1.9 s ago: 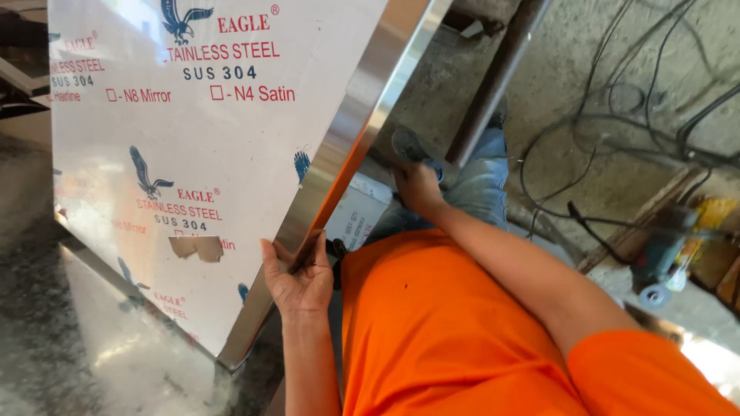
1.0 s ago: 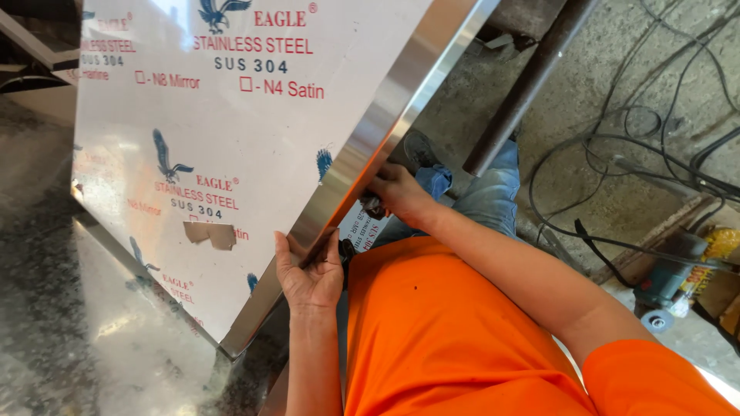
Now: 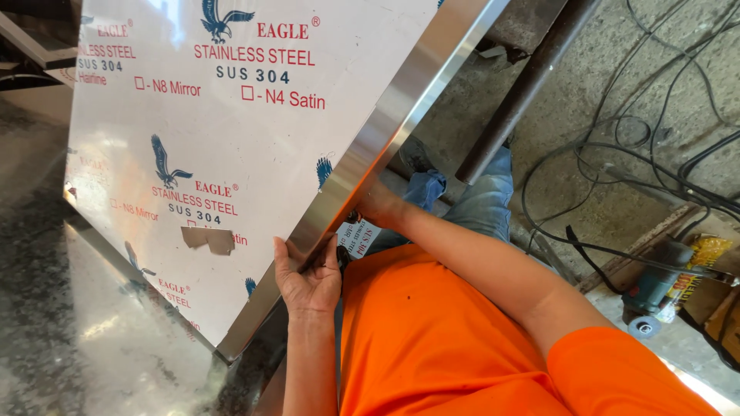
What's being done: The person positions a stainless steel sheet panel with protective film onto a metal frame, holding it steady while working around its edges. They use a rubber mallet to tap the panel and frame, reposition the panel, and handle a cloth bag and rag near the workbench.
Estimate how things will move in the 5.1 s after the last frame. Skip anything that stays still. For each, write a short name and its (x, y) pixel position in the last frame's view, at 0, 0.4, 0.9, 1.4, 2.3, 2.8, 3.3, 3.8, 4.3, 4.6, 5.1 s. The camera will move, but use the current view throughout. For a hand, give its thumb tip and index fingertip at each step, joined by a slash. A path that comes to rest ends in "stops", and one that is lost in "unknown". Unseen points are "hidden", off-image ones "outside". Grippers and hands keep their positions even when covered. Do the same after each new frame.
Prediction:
stainless steel panel with printed protective film: (249, 110) (234, 124) (216, 139) (280, 202) stops
crumpled wad of protective film: (354, 215) (361, 215) (400, 240) (363, 240) (480, 160) (474, 157) (476, 158) (478, 159) (483, 155) (484, 152) (488, 151)
left hand: (273, 242)/(294, 231) (271, 242)/(292, 230) (261, 242)/(289, 231) (337, 238)/(357, 228) (326, 228)/(317, 211) (329, 218)/(323, 199) (349, 204)/(341, 187) (354, 201)/(345, 181) (352, 198)/(343, 180) (339, 208)/(333, 188) (342, 207)/(336, 192)
right hand: (342, 181)/(336, 190) (355, 210)/(353, 204) (380, 221)/(391, 234) (364, 244)/(368, 239) (466, 140)/(484, 145) (461, 139)/(477, 142) (464, 136)/(479, 143) (464, 136)/(486, 145) (468, 131)/(485, 138) (469, 130)/(487, 137) (473, 127)/(493, 136)

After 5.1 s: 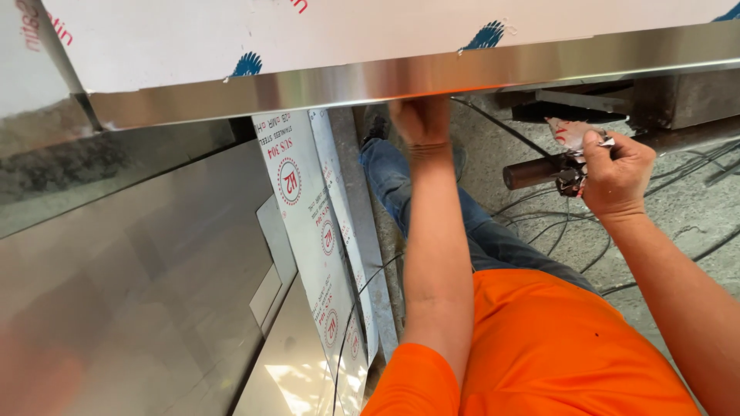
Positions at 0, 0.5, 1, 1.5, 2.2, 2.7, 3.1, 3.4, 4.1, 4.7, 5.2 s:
crumpled wad of protective film: (572, 158) (572, 156) (572, 159) (577, 164) (503, 199) (599, 233) (584, 238) (578, 240) (569, 244) (594, 246) (599, 125)
left hand: (395, 84)/(405, 65) (417, 83)/(423, 65) (404, 72)/(415, 54) (342, 66)/(354, 46) (492, 179)/(495, 174) (490, 100)/(486, 69) (498, 87)/(509, 64) (502, 84)/(510, 63) (507, 65)/(511, 50) (504, 92)/(498, 94) (508, 143)/(512, 132)
right hand: (590, 134)/(584, 151) (591, 133)/(583, 149) (591, 134)/(584, 153) (595, 136)/(588, 150) (486, 205)/(490, 177) (598, 206)/(594, 226) (584, 215)/(579, 233) (577, 216)/(568, 232) (569, 220)/(560, 237) (597, 226)/(586, 239) (628, 103)/(610, 95)

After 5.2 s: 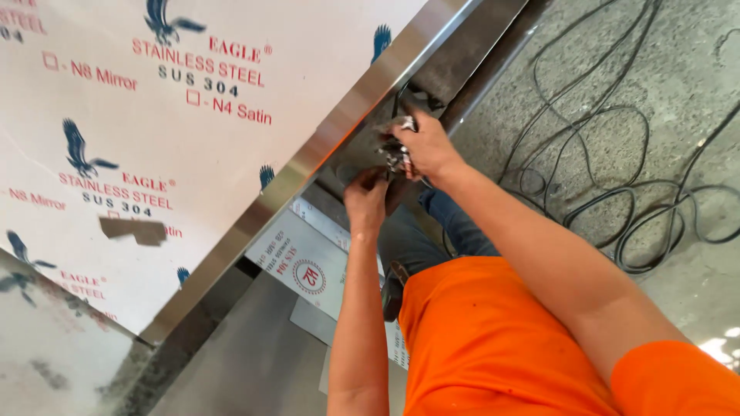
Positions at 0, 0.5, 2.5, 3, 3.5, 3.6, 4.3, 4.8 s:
stainless steel panel with printed protective film: (202, 110) (223, 56) outside (267, 1) (224, 82) stops
crumpled wad of protective film: (397, 147) (400, 144) outside (609, 116) (519, 145) (472, 181) (542, 217) (584, 252)
left hand: (381, 180)/(381, 168) (239, 201)/(272, 174) (39, 269)/(83, 234) (260, 190)/(278, 182) (300, 183)/(329, 186) (329, 180)/(347, 169) (541, 182)/(536, 193) (567, 225)/(548, 228)
right hand: (395, 126)/(390, 122) (407, 118)/(403, 120) outside (641, 57)/(618, 86) (511, 82)/(505, 105) (448, 121)/(449, 152) (560, 192)/(523, 197) (610, 252)/(615, 238)

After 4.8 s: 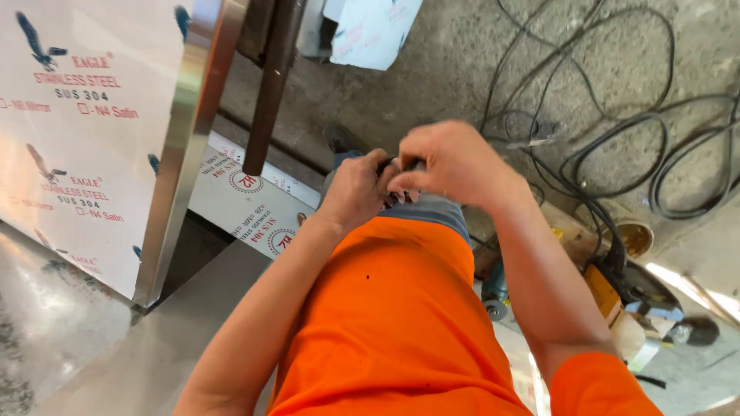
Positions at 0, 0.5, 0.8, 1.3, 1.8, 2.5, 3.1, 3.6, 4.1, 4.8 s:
stainless steel panel with printed protective film: (98, 110) (98, 110) (98, 110) (98, 110) (98, 110) (98, 110) outside outside outside outside
crumpled wad of protective film: (397, 185) (313, 156) (323, 159) (253, 181) outside (34, 115) (103, 106) (189, 118) (211, 17) outside
left hand: (391, 160)/(381, 166) (281, 132)/(315, 145) (298, 144)/(293, 131) (220, 169)/(229, 175) outside outside (25, 178)/(20, 155) unknown
right hand: (392, 180)/(406, 165) (345, 168)/(344, 161) (342, 210)/(352, 207) (258, 160)/(256, 163) outside outside (75, 86)/(107, 97) (165, 84)/(185, 113) outside outside

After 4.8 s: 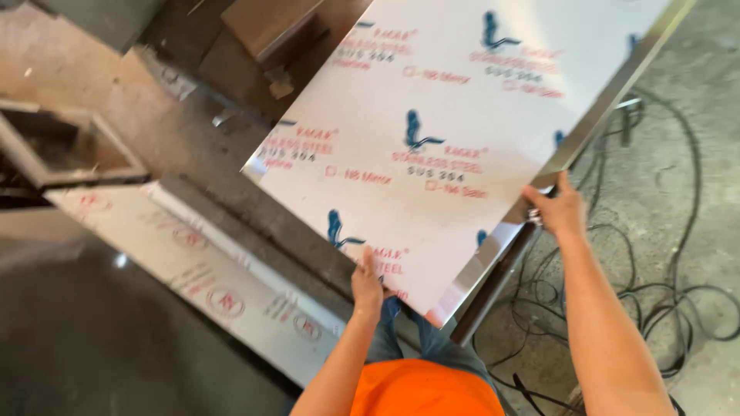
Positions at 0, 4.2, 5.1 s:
stainless steel panel with printed protective film: (474, 110) outside hidden
crumpled wad of protective film: (535, 215) outside outside
left hand: (368, 244)/(380, 255) outside outside
right hand: (527, 190)/(570, 171) outside outside

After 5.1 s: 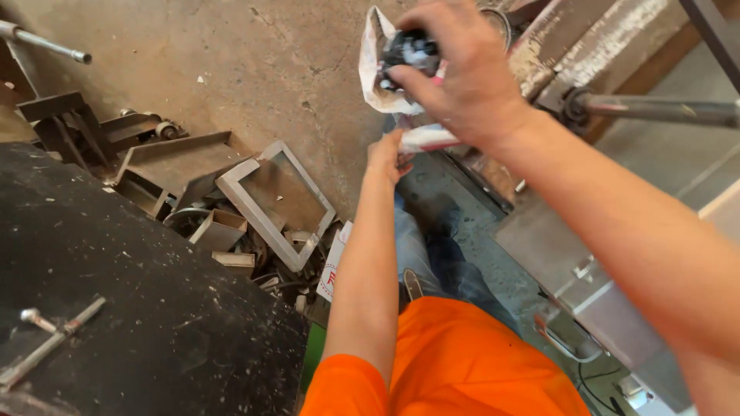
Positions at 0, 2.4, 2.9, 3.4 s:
crumpled wad of protective film: (410, 58) (292, 79) hidden hidden
white and pink sack: (399, 87) (427, 88) (448, 130) (440, 117)
left hand: (399, 124)/(404, 136) (296, 85)/(293, 80) (417, 111)/(425, 93) (426, 144)/(411, 145)

